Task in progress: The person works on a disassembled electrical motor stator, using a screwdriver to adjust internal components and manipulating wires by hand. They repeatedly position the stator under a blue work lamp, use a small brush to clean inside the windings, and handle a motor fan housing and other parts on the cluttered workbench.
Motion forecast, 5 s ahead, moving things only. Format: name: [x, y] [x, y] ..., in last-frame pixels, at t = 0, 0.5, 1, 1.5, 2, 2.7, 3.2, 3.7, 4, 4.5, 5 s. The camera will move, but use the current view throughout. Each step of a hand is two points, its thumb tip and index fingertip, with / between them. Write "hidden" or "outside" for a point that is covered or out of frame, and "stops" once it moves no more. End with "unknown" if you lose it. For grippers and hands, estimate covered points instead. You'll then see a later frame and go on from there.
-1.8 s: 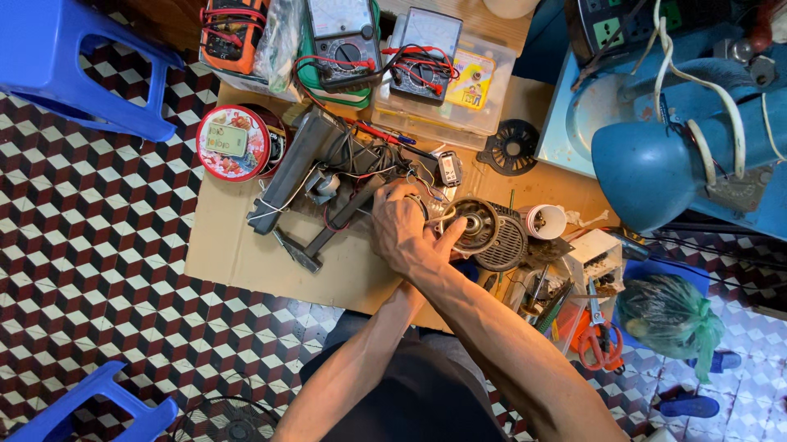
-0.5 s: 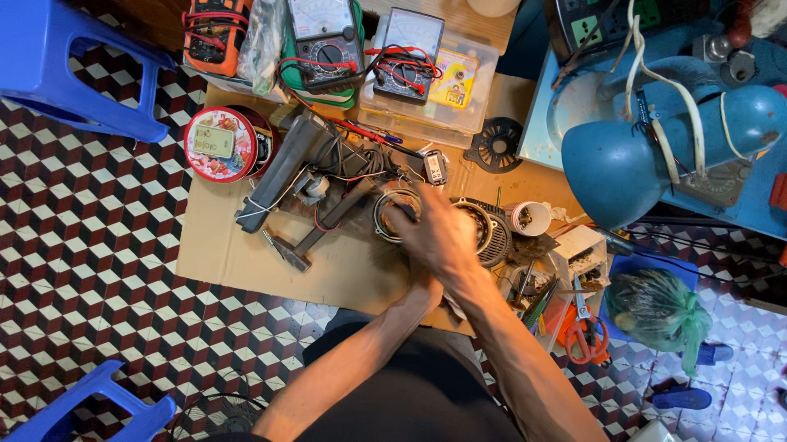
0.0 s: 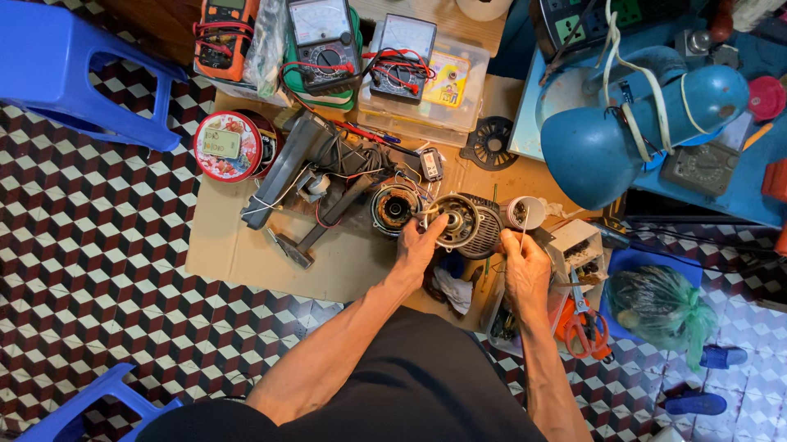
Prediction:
thin metal rod tool: [524, 228] [473, 212] [473, 211] [474, 207] [475, 207] [479, 207] stops
left hand: [443, 219]/[437, 216] [439, 218]/[438, 211] [438, 220]/[438, 212] [439, 218]/[439, 211] [438, 225]/[442, 215] [410, 224]/[402, 180] [406, 226]/[394, 184] [421, 220]/[417, 207] [423, 215]/[422, 210] [347, 195]/[340, 183] [303, 167]/[285, 135]
right hand: [507, 233]/[500, 238] [453, 215]/[452, 217] [448, 219]/[448, 219] [452, 216]/[460, 226] [450, 215]/[453, 223] [452, 216]/[454, 219] [453, 215]/[456, 213] [452, 211]/[460, 215] [453, 214]/[462, 216] [453, 215]/[459, 215] [454, 213]/[456, 215]

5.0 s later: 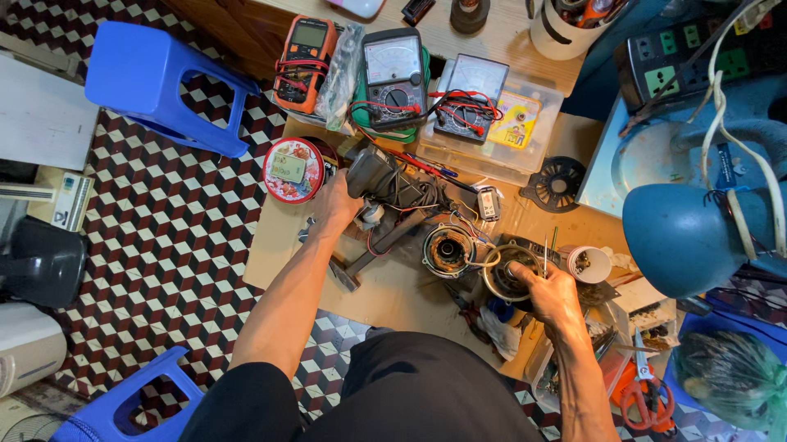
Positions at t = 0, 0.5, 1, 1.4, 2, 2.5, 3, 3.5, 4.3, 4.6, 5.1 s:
round metal motor end housing: [512, 273] [515, 279] [532, 289] [534, 293] [536, 293] [534, 294] [540, 298] stops
gray fan body wrapped in cord: [366, 178] [368, 170] [420, 167] [445, 170] [448, 179] [434, 178] stops
thin metal rod tool: [545, 257] [548, 264] [562, 269] [566, 282] [568, 289] [567, 291] [571, 295] [584, 295] [577, 297] [575, 298] hidden
left hand: [362, 200]/[347, 168] [361, 197]/[346, 163] [401, 190]/[394, 159] [425, 187]/[421, 156] [444, 206]/[443, 163] [509, 326]/[495, 308] [517, 305]/[511, 277] [524, 303]/[513, 276] [525, 309]/[511, 277] [528, 304]/[509, 270] [516, 322]/[520, 298]
right hand: [514, 267]/[515, 266] [515, 275]/[520, 269] [528, 293]/[537, 281] [534, 291]/[531, 287] [539, 289]/[535, 284] [537, 289]/[535, 285] [538, 295]/[550, 290] [540, 295]/[589, 296] [539, 295]/[567, 297] stops

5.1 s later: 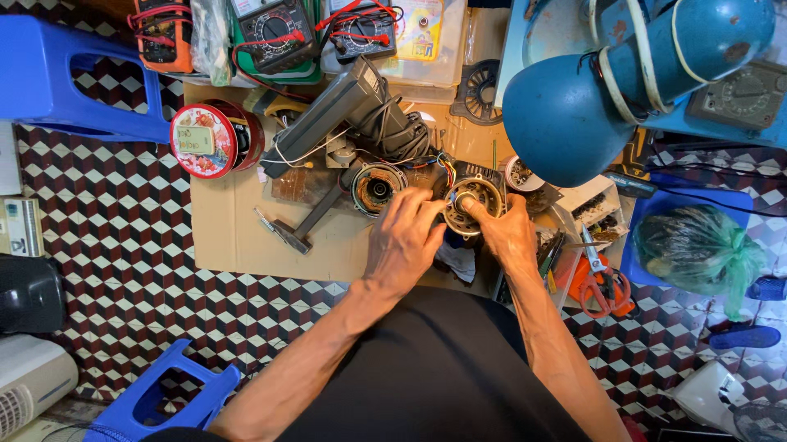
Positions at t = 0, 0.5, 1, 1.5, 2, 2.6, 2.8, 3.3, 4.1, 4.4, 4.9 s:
round metal motor end housing: [473, 206] [474, 207] [473, 207] [473, 208] [477, 211] [476, 212] [476, 211] [474, 209] [470, 217] [463, 221] [453, 220]
thin metal rod tool: hidden hidden hidden hidden hidden hidden hidden hidden [485, 266] [465, 271] [462, 278]
left hand: [442, 235]/[440, 210] [462, 219]/[462, 196] [461, 220]/[462, 199] [465, 220]/[465, 200] [465, 222]/[467, 202] [467, 220]/[467, 201] [468, 217]/[467, 200] [470, 219]/[470, 201] [462, 227]/[466, 208] [457, 231]/[459, 214] [451, 234]/[450, 216]
right hand: [464, 202]/[503, 202] [465, 205]/[505, 200] [465, 204]/[511, 186] [465, 206]/[507, 189] [471, 211]/[497, 194] [473, 208]/[498, 191] [472, 207]/[501, 190] [472, 206]/[499, 193] [489, 289]/[479, 279] [466, 290]/[456, 281] [461, 301]/[453, 294]

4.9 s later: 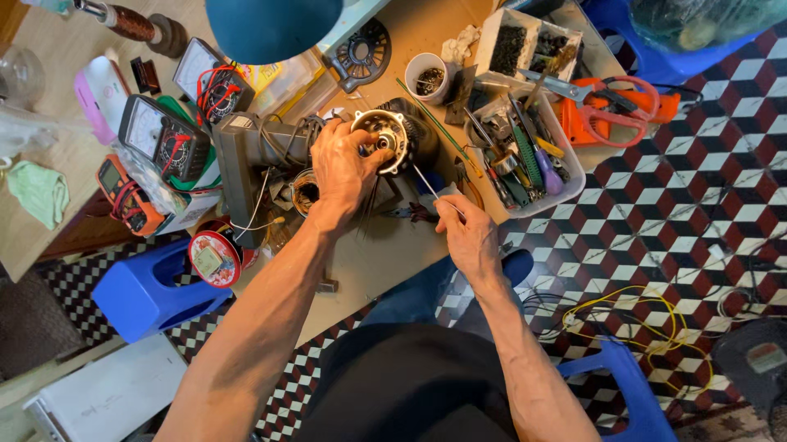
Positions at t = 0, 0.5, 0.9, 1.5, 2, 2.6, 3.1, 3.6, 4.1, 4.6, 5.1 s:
round metal motor end housing: [379, 141] [376, 138] [376, 135] [379, 132] [380, 130] [380, 122] stops
thin metal rod tool: [428, 184] [416, 179] [402, 159] [390, 145] [392, 142] [404, 143] [401, 148] [403, 147] [406, 156] [408, 155] [398, 142]
left hand: [389, 155]/[373, 140] [388, 153]/[372, 139] [387, 150]/[370, 136] [386, 148]/[371, 132] [384, 146]/[371, 133] [383, 139]/[371, 122] [380, 139]/[368, 124] [385, 142]/[373, 127] [391, 142]/[377, 127] [384, 139]/[371, 123] [383, 139]/[371, 123]
right hand: [442, 205]/[437, 206] [430, 198]/[424, 197] [412, 173]/[406, 174] [404, 156]/[405, 173] [408, 148]/[409, 167] [415, 140]/[412, 155] [407, 156]/[413, 157] [412, 161]/[419, 162] [411, 166]/[423, 152] [406, 166]/[419, 147] [402, 157]/[408, 149]

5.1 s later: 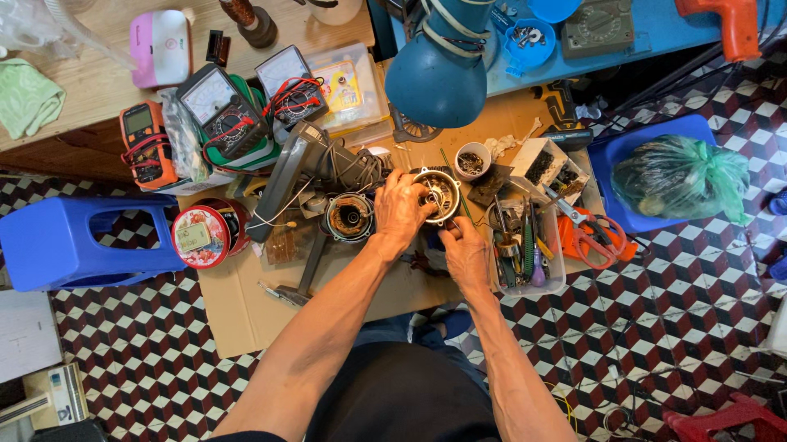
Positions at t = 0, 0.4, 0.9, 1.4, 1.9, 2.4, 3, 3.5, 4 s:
round metal motor end housing: [435, 196] [434, 197] [436, 200] [437, 180] [438, 175] [434, 163] [442, 174] [440, 190] [434, 201]
thin metal rod tool: [441, 217] [443, 220] [513, 263] hidden hidden hidden hidden hidden hidden
screwdriver with orange and black handle: hidden hidden hidden hidden hidden hidden outside [621, 1] [473, 292]
left hand: [432, 211]/[426, 195] [433, 210]/[426, 194] [435, 211]/[426, 197] [434, 189]/[425, 175] [434, 182]/[428, 173] [430, 156]/[422, 161] [435, 182]/[430, 176] [436, 201]/[427, 187] [433, 213]/[426, 198]
right hand: [441, 230]/[447, 225] [447, 227]/[448, 231] [510, 282]/[510, 280] [430, 138]/[443, 112] outside outside outside [643, 54]/[638, 36] [483, 313]/[478, 299]

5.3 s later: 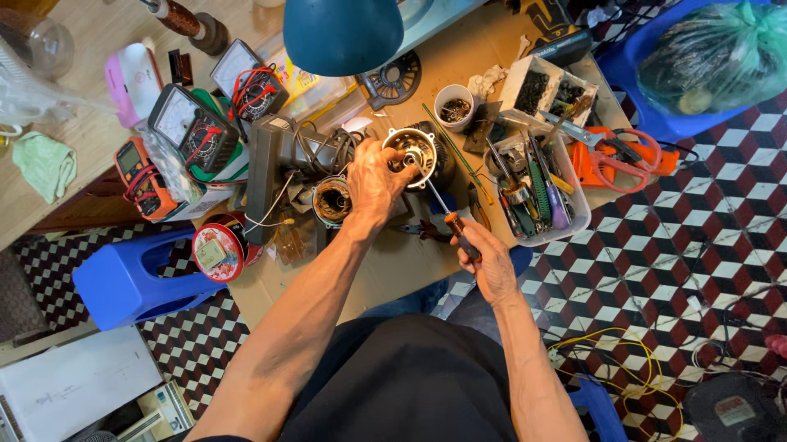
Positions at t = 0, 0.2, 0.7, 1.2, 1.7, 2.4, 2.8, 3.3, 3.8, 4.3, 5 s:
screwdriver with orange and black handle: [451, 217] [446, 203] [446, 203] [445, 202] [442, 195] [438, 188] [440, 193] [437, 193] [438, 194] [432, 184] [435, 183]
left hand: [415, 170]/[401, 158] [414, 170]/[401, 156] [413, 168]/[401, 155] [413, 171]/[403, 154] [412, 170]/[404, 153] [411, 168]/[403, 153] [412, 167]/[402, 154] [411, 162]/[403, 150] [411, 165]/[402, 152] [413, 163]/[405, 147] [408, 161]/[401, 142]
right hand: [469, 227]/[455, 220] [456, 214]/[452, 210] [450, 210]/[453, 208] [447, 213]/[449, 210] [445, 203]/[450, 199] [441, 197]/[444, 192] [439, 200]/[446, 196] [439, 198]/[442, 196] [439, 199]/[442, 203] [431, 184]/[438, 202] [428, 185]/[442, 186]

